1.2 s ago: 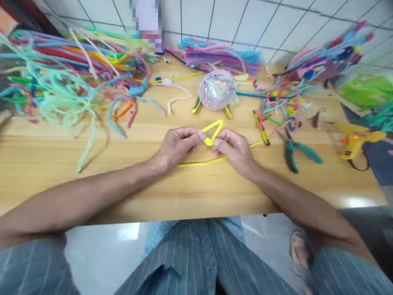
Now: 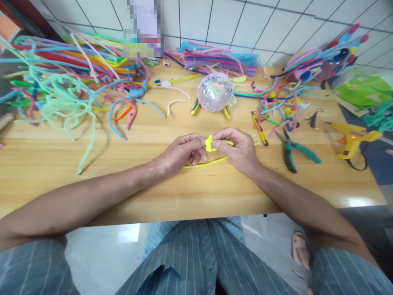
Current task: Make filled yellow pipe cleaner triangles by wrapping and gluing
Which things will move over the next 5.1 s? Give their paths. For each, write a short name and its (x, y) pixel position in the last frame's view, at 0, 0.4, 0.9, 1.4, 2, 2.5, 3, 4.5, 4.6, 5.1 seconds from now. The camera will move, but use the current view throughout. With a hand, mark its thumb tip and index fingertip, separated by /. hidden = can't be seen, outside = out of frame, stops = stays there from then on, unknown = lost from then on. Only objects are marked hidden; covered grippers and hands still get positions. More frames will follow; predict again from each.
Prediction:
left hand: (211, 142)/(204, 149) (214, 144)/(208, 145) (216, 145)/(208, 148) (217, 149)/(210, 148) (216, 150)/(209, 150) (215, 147)/(209, 149) (212, 146)/(206, 148) (212, 143)/(209, 149) (211, 143)/(208, 149) (216, 149)/(207, 149)

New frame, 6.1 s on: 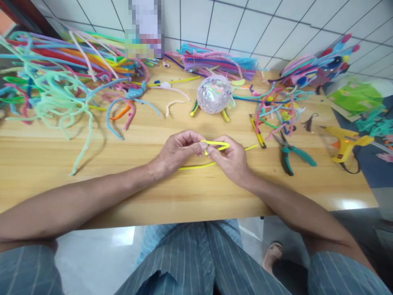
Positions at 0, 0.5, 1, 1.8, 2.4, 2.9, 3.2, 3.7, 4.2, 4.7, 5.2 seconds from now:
yellow pipe cleaner triangle: (215, 146) (213, 143) (214, 143) (213, 141) (214, 139) (215, 137) (214, 135) (211, 133) (209, 134) (210, 134) (210, 131)
left hand: (212, 146)/(204, 146) (209, 142)/(202, 140) (208, 144)/(201, 145) (209, 142)/(201, 146) (205, 144)/(201, 142) (202, 143)/(201, 143) (204, 143)/(203, 136) (207, 143)/(200, 137) (205, 147)/(200, 136) (203, 149)/(208, 137) (204, 147)/(209, 140)
right hand: (205, 148)/(211, 151) (203, 149)/(208, 147) (205, 148)/(208, 149) (206, 148)/(208, 149) (208, 144)/(212, 148) (209, 142)/(212, 146) (209, 142)/(214, 149) (215, 137)/(215, 149) (209, 141)/(213, 151) stops

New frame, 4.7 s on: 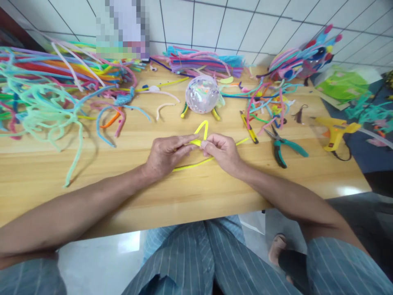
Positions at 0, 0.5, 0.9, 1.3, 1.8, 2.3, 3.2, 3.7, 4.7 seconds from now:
yellow pipe cleaner triangle: (200, 134) (200, 131) (200, 131) (200, 131) (201, 131) (200, 129) (196, 130) (195, 133) (191, 128)
left hand: (195, 150)/(199, 138) (195, 147)/(200, 140) (194, 146)/(200, 141) (197, 145)/(196, 129) (198, 140)/(189, 141) (196, 138)/(189, 140) (197, 141)/(192, 140) (198, 142)/(193, 143) (186, 128)/(181, 129)
right hand: (199, 143)/(206, 152) (199, 141)/(202, 149) (200, 140)/(203, 149) (199, 139)/(204, 148) (200, 141)/(206, 149) (200, 138)/(203, 147) (201, 140)/(202, 147) (199, 142)/(200, 152) (198, 155)/(199, 159)

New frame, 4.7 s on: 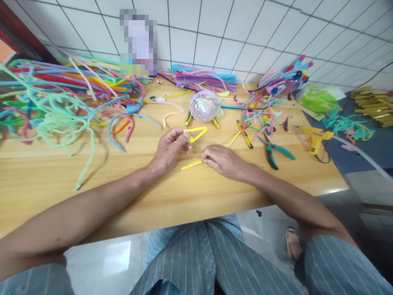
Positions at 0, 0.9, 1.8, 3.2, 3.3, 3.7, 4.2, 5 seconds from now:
yellow pipe cleaner triangle: (195, 134) (202, 144) stops
left hand: (194, 134)/(188, 135) (199, 142)/(197, 141) (193, 134)/(195, 134) (119, 80)/(128, 80) (119, 80)/(127, 78) (121, 78)/(125, 76) (123, 75)/(127, 76) (120, 78)/(125, 77)
right hand: (201, 159)/(203, 163) (193, 167)/(196, 172) (200, 165)/(200, 170) (199, 162)/(198, 167) (198, 163)/(197, 166) (193, 170)/(196, 173) (194, 170)/(196, 174) (196, 167)/(195, 172)

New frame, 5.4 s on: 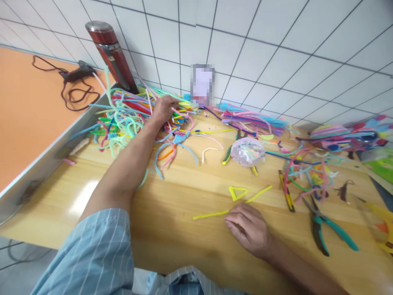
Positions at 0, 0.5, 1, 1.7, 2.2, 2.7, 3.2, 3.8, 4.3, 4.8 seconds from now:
right hand: (229, 220)/(226, 225) (201, 120)/(202, 123) (183, 104)/(184, 101) (185, 109)/(181, 112) (182, 115)/(183, 114) (188, 109)/(186, 111) (190, 105)/(187, 107) (196, 111)/(195, 111) (194, 110)/(196, 107) (203, 110)/(204, 106)

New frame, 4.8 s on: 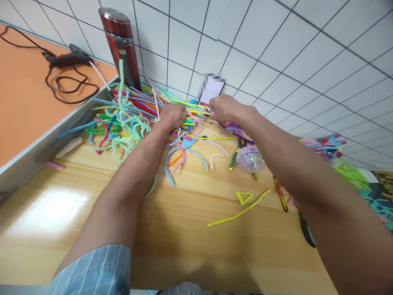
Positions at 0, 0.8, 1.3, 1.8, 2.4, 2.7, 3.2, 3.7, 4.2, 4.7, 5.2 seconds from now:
yellow pipe cleaner triangle: (243, 197) (243, 197) (243, 197) (243, 197) (243, 197) (243, 197) (243, 197) (243, 197) (239, 197) (262, 206) (281, 207)
pair of long yellow pipe cleaners: (192, 107) (242, 160) (241, 201) (234, 200) (243, 198) (236, 192) (239, 191) (254, 204) (254, 204) (251, 202) (273, 198)
left hand: (184, 112)/(183, 113) (187, 110)/(182, 105) (180, 107)/(178, 105) (210, 80)/(195, 82) (224, 217)/(218, 217) (228, 219)/(220, 217) (222, 202)/(221, 196) (239, 198)/(233, 198) (254, 212)/(250, 215) (252, 215)/(250, 198) (285, 249)/(307, 246)
right hand: (211, 118)/(212, 114) (296, 188)/(281, 188) (285, 220)/(277, 215) (273, 214)/(263, 209) (280, 202)/(270, 198) (271, 193)/(262, 191) (270, 194)/(262, 189) (261, 209)/(258, 193) (244, 200)/(239, 192) (261, 208)/(262, 209) (276, 207)/(286, 217)

